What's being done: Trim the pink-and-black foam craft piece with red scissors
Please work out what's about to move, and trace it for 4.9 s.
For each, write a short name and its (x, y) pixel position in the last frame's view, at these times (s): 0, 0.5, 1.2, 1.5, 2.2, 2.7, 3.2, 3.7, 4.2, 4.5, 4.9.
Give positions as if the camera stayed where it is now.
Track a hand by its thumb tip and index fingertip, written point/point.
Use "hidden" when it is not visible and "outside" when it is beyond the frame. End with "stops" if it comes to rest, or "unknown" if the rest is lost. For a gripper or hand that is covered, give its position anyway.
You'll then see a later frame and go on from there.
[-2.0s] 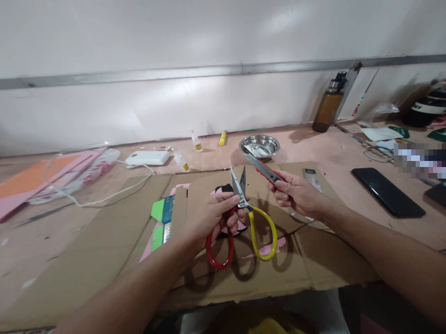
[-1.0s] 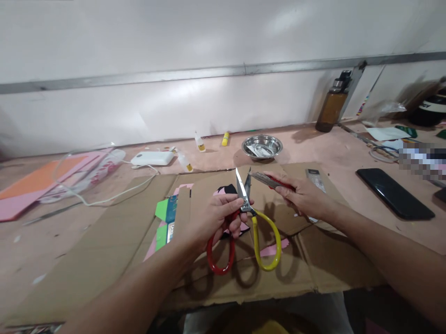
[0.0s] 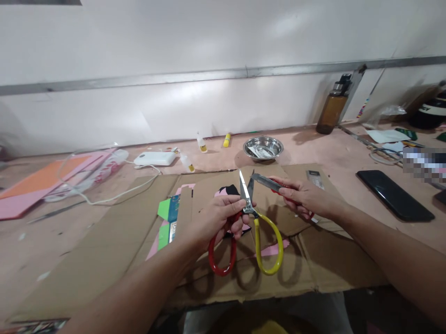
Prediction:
red utility knife: (280, 189) (281, 191) (276, 191) (287, 180) (277, 195) (276, 192) (277, 191) (275, 195) (274, 197) (275, 195) (279, 188)
left hand: (252, 202)/(256, 207) (253, 203)/(252, 211) (250, 200)/(245, 210) (253, 202)/(248, 212) (252, 203)/(246, 214) stops
right hand: (277, 192)/(269, 179) (277, 197)/(267, 185) (278, 203)/(255, 191) (287, 190)/(266, 176) (280, 202)/(256, 193) (284, 199)/(258, 188) (283, 200)/(257, 189) (282, 202)/(256, 191) (282, 203)/(255, 191) (281, 202)/(256, 190) (282, 200)/(258, 188)

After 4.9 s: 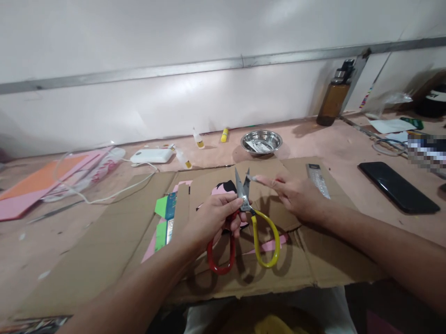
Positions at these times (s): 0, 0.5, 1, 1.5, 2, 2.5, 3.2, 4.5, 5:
scissors with red and yellow handles: (246, 208) (245, 206) (245, 205) (244, 202) (246, 197) (248, 204) (247, 205) (249, 205) (215, 201)
red utility knife: (279, 183) (274, 190) (275, 192) (277, 184) (276, 189) (274, 188) (274, 193) (277, 186) (278, 182)
left hand: (250, 201)/(246, 212) (249, 201)/(245, 214) (247, 200)/(244, 214) (247, 197)/(246, 206) (243, 192)/(242, 201) (248, 199)/(243, 214) (248, 200)/(244, 215) (248, 200)/(243, 215) (222, 177)/(225, 207)
right hand: (281, 195)/(256, 183) (279, 200)/(253, 189) (279, 201)/(252, 189) (275, 188)/(259, 172) (264, 204)/(264, 198) (278, 200)/(256, 188) (279, 197)/(259, 187) (275, 192)/(261, 180) (268, 193)/(262, 183)

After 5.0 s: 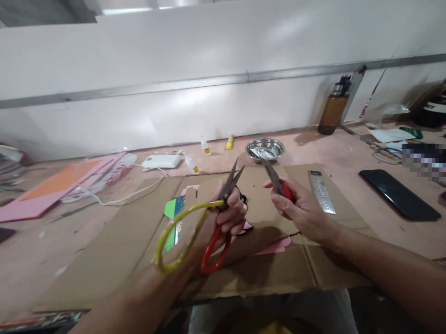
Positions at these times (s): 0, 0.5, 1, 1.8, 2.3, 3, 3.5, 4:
scissors with red and yellow handles: (222, 202) (229, 214) (262, 216) (241, 200) (247, 212) stops
red utility knife: (280, 186) (264, 188) (282, 174) (278, 188) (273, 191) (276, 187) (273, 197) (272, 201)
left hand: (229, 180)/(232, 208) (228, 186)/(234, 216) (263, 217)/(265, 221) (244, 192)/(244, 201) (251, 202)/(248, 214) stops
right hand: (271, 196)/(266, 187) (244, 192)/(250, 188) (260, 189)/(263, 182) (268, 195)/(262, 194) (280, 200)/(262, 189) (281, 201)/(264, 189) (283, 199)/(264, 187) (280, 204)/(263, 194)

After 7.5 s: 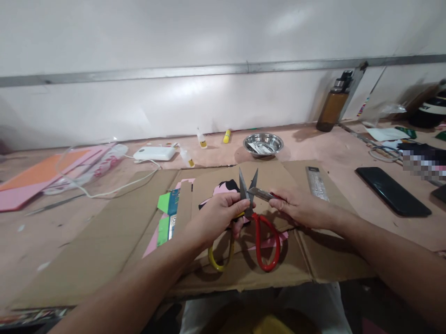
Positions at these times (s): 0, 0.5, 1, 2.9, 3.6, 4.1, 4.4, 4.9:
scissors with red and yellow handles: (248, 212) (249, 213) (248, 210) (247, 200) (248, 213) (248, 216) stops
red utility knife: (273, 199) (276, 182) (277, 182) (298, 206) (272, 199) (271, 200) (273, 196) (278, 190)
left hand: (252, 202)/(245, 218) (252, 200)/(246, 215) (251, 200)/(243, 214) (250, 196)/(252, 200) (256, 209)/(252, 218) (256, 210)/(251, 223) stops
right hand: (269, 198)/(267, 205) (282, 189)/(271, 186) (282, 192)/(269, 188) (279, 205)/(285, 213) (282, 199)/(268, 193) (280, 202)/(268, 197) (283, 198)/(272, 194) (272, 191)/(268, 192)

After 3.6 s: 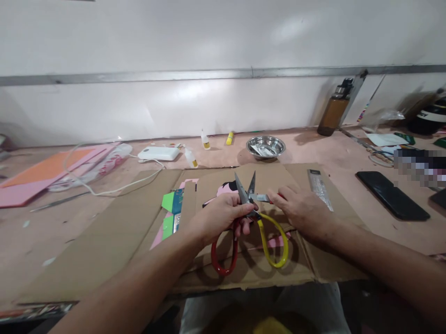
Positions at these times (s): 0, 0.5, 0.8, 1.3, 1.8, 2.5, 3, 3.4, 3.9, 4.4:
scissors with red and yellow handles: (251, 212) (252, 216) (252, 216) (252, 216) (253, 219) (254, 220) (253, 220) (254, 220) (256, 218) (223, 210)
red utility knife: (274, 200) (273, 201) (275, 197) (280, 191) (281, 192) (283, 193) (283, 192) (283, 190) (289, 181) (272, 205)
left hand: (259, 209)/(255, 218) (260, 210)/(254, 223) (259, 212)/(255, 225) (259, 209)/(253, 223) (260, 213)/(255, 227) (260, 215)/(256, 227) (262, 214)/(258, 226) (263, 214)/(258, 227) (262, 211)/(256, 224) (224, 189)/(226, 215)
right hand: (283, 200)/(270, 195) (282, 203)/(270, 198) (285, 199)/(274, 195) (274, 192)/(270, 193) (277, 195)/(278, 203) (278, 197)/(279, 202) (279, 196)/(276, 200) (290, 199)/(278, 193) (289, 185)/(286, 183) (253, 207)/(255, 210)

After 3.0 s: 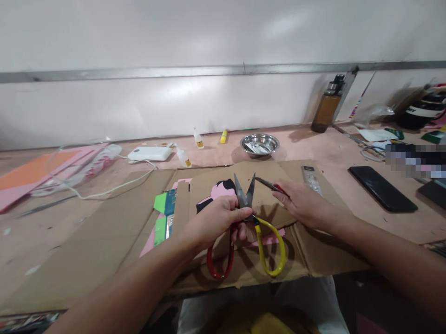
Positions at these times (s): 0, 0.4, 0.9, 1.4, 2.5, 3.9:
scissors with red and yellow handles: (248, 218) (249, 218) (251, 216) (215, 209) (246, 214) (197, 211)
red utility knife: (278, 189) (278, 187) (284, 178) (267, 203) (276, 198) (280, 187)
left hand: (256, 212)/(253, 224) (258, 212)/(253, 225) (257, 209)/(251, 222) (214, 188)/(219, 214) (257, 203)/(252, 217) (201, 202)/(206, 206)
right hand: (274, 194)/(271, 197) (285, 196)/(273, 190) (284, 182)/(281, 180) (247, 206)/(250, 208) (281, 202)/(277, 202) (275, 189)/(278, 189)

